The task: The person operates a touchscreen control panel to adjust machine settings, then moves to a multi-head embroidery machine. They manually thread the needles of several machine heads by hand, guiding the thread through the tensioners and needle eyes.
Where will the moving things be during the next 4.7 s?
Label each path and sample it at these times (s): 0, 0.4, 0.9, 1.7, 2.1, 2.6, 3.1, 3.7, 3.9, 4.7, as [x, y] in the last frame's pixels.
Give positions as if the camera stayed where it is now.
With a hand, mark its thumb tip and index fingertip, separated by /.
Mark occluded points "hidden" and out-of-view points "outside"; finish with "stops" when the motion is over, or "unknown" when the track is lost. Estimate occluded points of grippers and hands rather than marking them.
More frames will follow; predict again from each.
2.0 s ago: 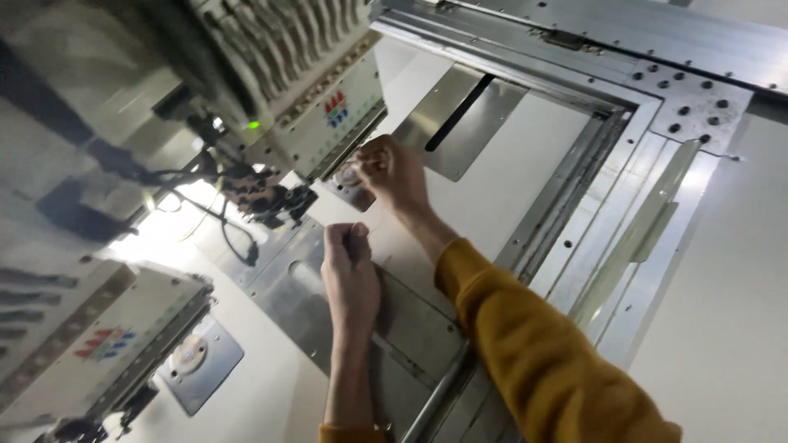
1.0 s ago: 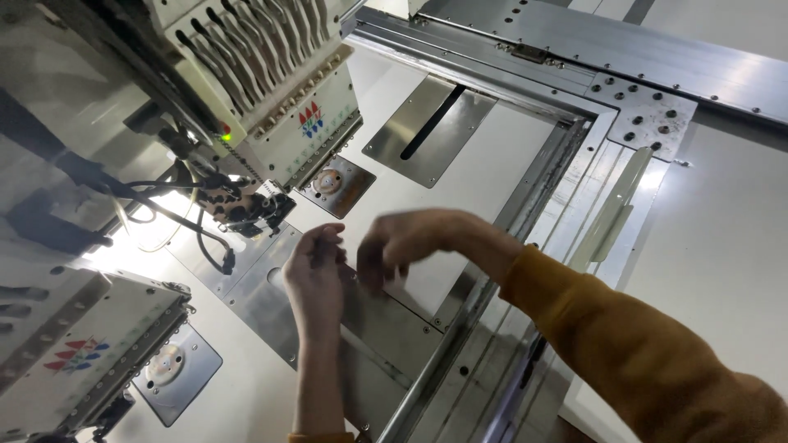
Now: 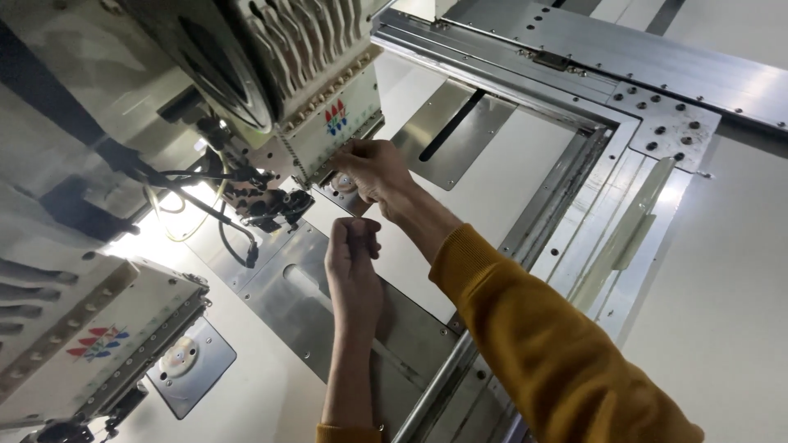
black spoked sequin reel: [209, 57] [209, 57] [209, 57] [209, 57] [209, 57] outside outside outside outside outside
left hand: [357, 228]/[372, 232] [342, 223]/[360, 228] [348, 229]/[359, 270] outside outside [85, 294]/[83, 272] [21, 221]/[80, 215] [96, 184]/[114, 180] outside/[9, 270] outside
right hand: [332, 162]/[334, 166] [348, 194]/[321, 247] [380, 256]/[376, 274] [315, 332]/[308, 332] [252, 328]/[222, 340] unknown

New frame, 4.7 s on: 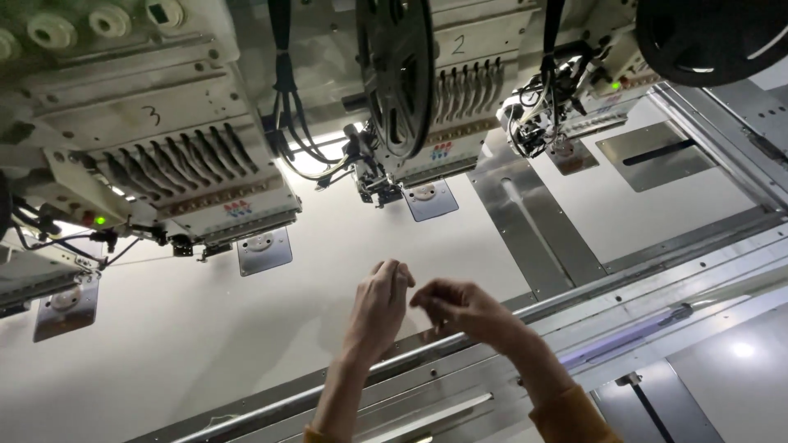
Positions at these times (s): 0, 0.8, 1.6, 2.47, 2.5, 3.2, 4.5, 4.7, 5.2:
thin threading tool: hidden [401, 192] hidden hidden hidden [443, 195] [456, 196] [475, 217] hidden
left hand: [400, 265]/[412, 282] [372, 205]/[388, 210] [435, 255]/[442, 255] [393, 243]/[400, 242] [393, 243]/[400, 243] [405, 229]/[413, 225] [411, 226]/[420, 222] [417, 217]/[424, 219] [468, 261]/[477, 259]
right hand: [427, 306]/[416, 312] [403, 199]/[404, 198] [421, 193]/[413, 208] [400, 171]/[401, 180] [400, 171]/[402, 180] [437, 195]/[441, 190] [451, 194]/[467, 191] [450, 224]/[470, 213] [448, 194]/[442, 206]

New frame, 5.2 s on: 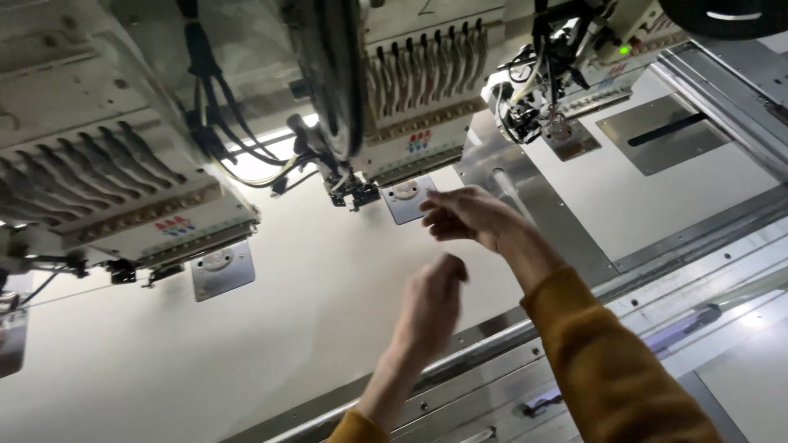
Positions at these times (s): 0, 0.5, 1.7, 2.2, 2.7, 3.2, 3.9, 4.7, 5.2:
thin threading tool: hidden hidden [317, 191] [287, 189] [294, 177] [214, 237] [121, 306] hidden hidden
left hand: [455, 275]/[466, 271] [389, 269]/[405, 265] [310, 202]/[317, 223] [301, 200]/[306, 214] [301, 198]/[307, 218] [247, 270]/[248, 291] [25, 344]/[60, 358] [40, 347]/[73, 344] [68, 353]/[88, 353]
right hand: [426, 192]/[422, 207] [402, 169]/[406, 181] [319, 201]/[323, 192] [268, 199]/[300, 189] [274, 184]/[301, 186] [268, 312]/[272, 301] [106, 308]/[126, 294] [91, 382]/[88, 389] [100, 397]/[97, 398]

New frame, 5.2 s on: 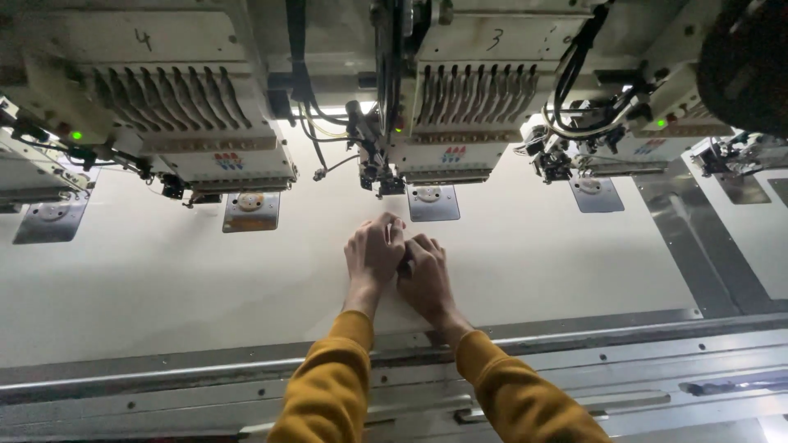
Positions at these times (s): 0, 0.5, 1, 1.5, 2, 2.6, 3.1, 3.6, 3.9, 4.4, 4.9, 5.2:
left hand: [396, 222]/[398, 228] [393, 236]/[402, 223] [394, 235]/[404, 225] [383, 231]/[392, 222] [365, 240]/[378, 229] [194, 265]/[198, 253] [308, 250]/[314, 249] [602, 220]/[604, 216] [601, 214]/[603, 208] [606, 220]/[604, 218] [629, 262]/[638, 259] [613, 250]/[624, 239]
right hand: [400, 263]/[402, 262] [424, 214]/[420, 208] [420, 176]/[415, 184] [399, 178]/[398, 183] [414, 240]/[410, 231] [396, 262]/[394, 258] [382, 264]/[382, 255] [606, 202]/[605, 195] [607, 202]/[604, 198] [608, 255]/[605, 252] [620, 204]/[601, 210] [630, 180]/[617, 183]

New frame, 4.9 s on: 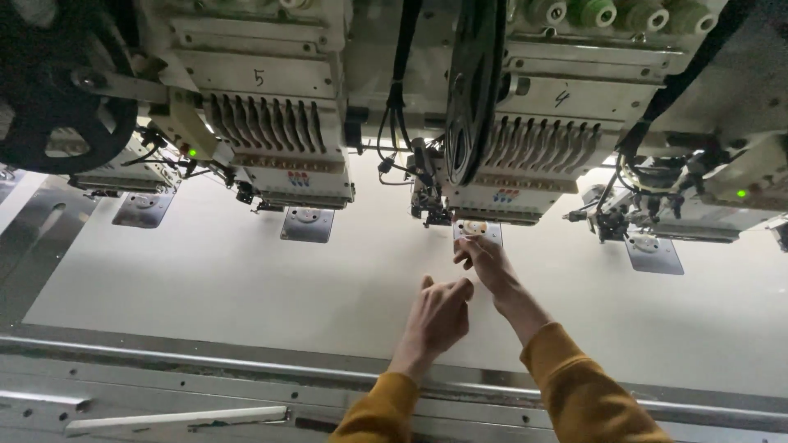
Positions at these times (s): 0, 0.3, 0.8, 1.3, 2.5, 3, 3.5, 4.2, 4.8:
thin red thread: hidden hidden hidden hidden [447, 237] [437, 244] [439, 237] [438, 235] [430, 231]
left hand: [459, 300]/[469, 299] [443, 284]/[452, 275] [447, 283]/[450, 291] [443, 280]/[448, 284] [417, 267]/[422, 264] [421, 239]/[411, 233] [418, 242]/[419, 241] [421, 239]/[425, 238] [416, 238]/[419, 233]
right hand: [462, 239]/[452, 244] [460, 215]/[451, 217] [464, 235]/[458, 237] [455, 224]/[449, 228] [441, 246]/[442, 245] [449, 243]/[449, 241] [450, 245]/[447, 244] [444, 240]/[447, 238] [438, 235]/[440, 231]

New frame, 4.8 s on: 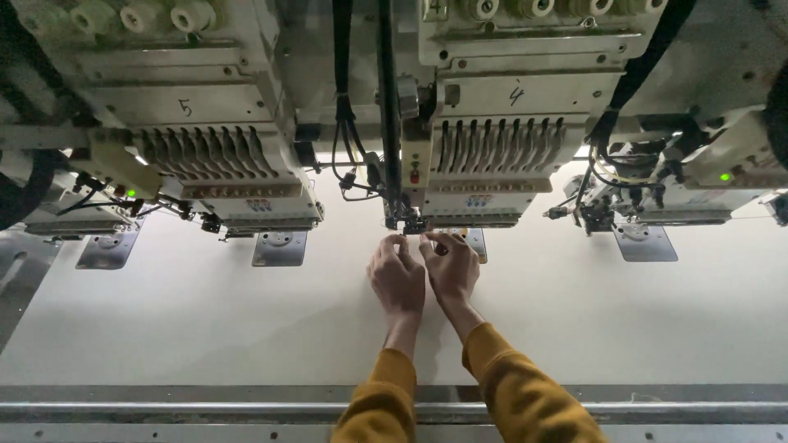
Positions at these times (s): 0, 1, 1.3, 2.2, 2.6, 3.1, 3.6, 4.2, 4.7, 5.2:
thin threading tool: [431, 240] [423, 242] [420, 241] [432, 259] [437, 267] [441, 266] [438, 266] hidden hidden hidden
thin red thread: [412, 239] [409, 245] [407, 244] [416, 263] [391, 292] [401, 282] [401, 282] [399, 273] [402, 294] hidden
left hand: [401, 246]/[404, 240] [411, 259]/[414, 257] [413, 260]/[411, 258] [417, 270]/[418, 270] [374, 277]/[378, 277] [417, 294]/[374, 264] [413, 292]/[392, 261] [387, 279]/[386, 277] [385, 261]/[394, 264] [448, 314]/[410, 273]
right hand: [424, 240]/[426, 235] [412, 237]/[418, 238] [411, 240]/[411, 238] [424, 258]/[424, 261] [432, 268]/[425, 272] [439, 271]/[432, 278] [433, 270]/[426, 273] [393, 297]/[397, 253] [404, 296]/[402, 298] [445, 275]/[428, 262]

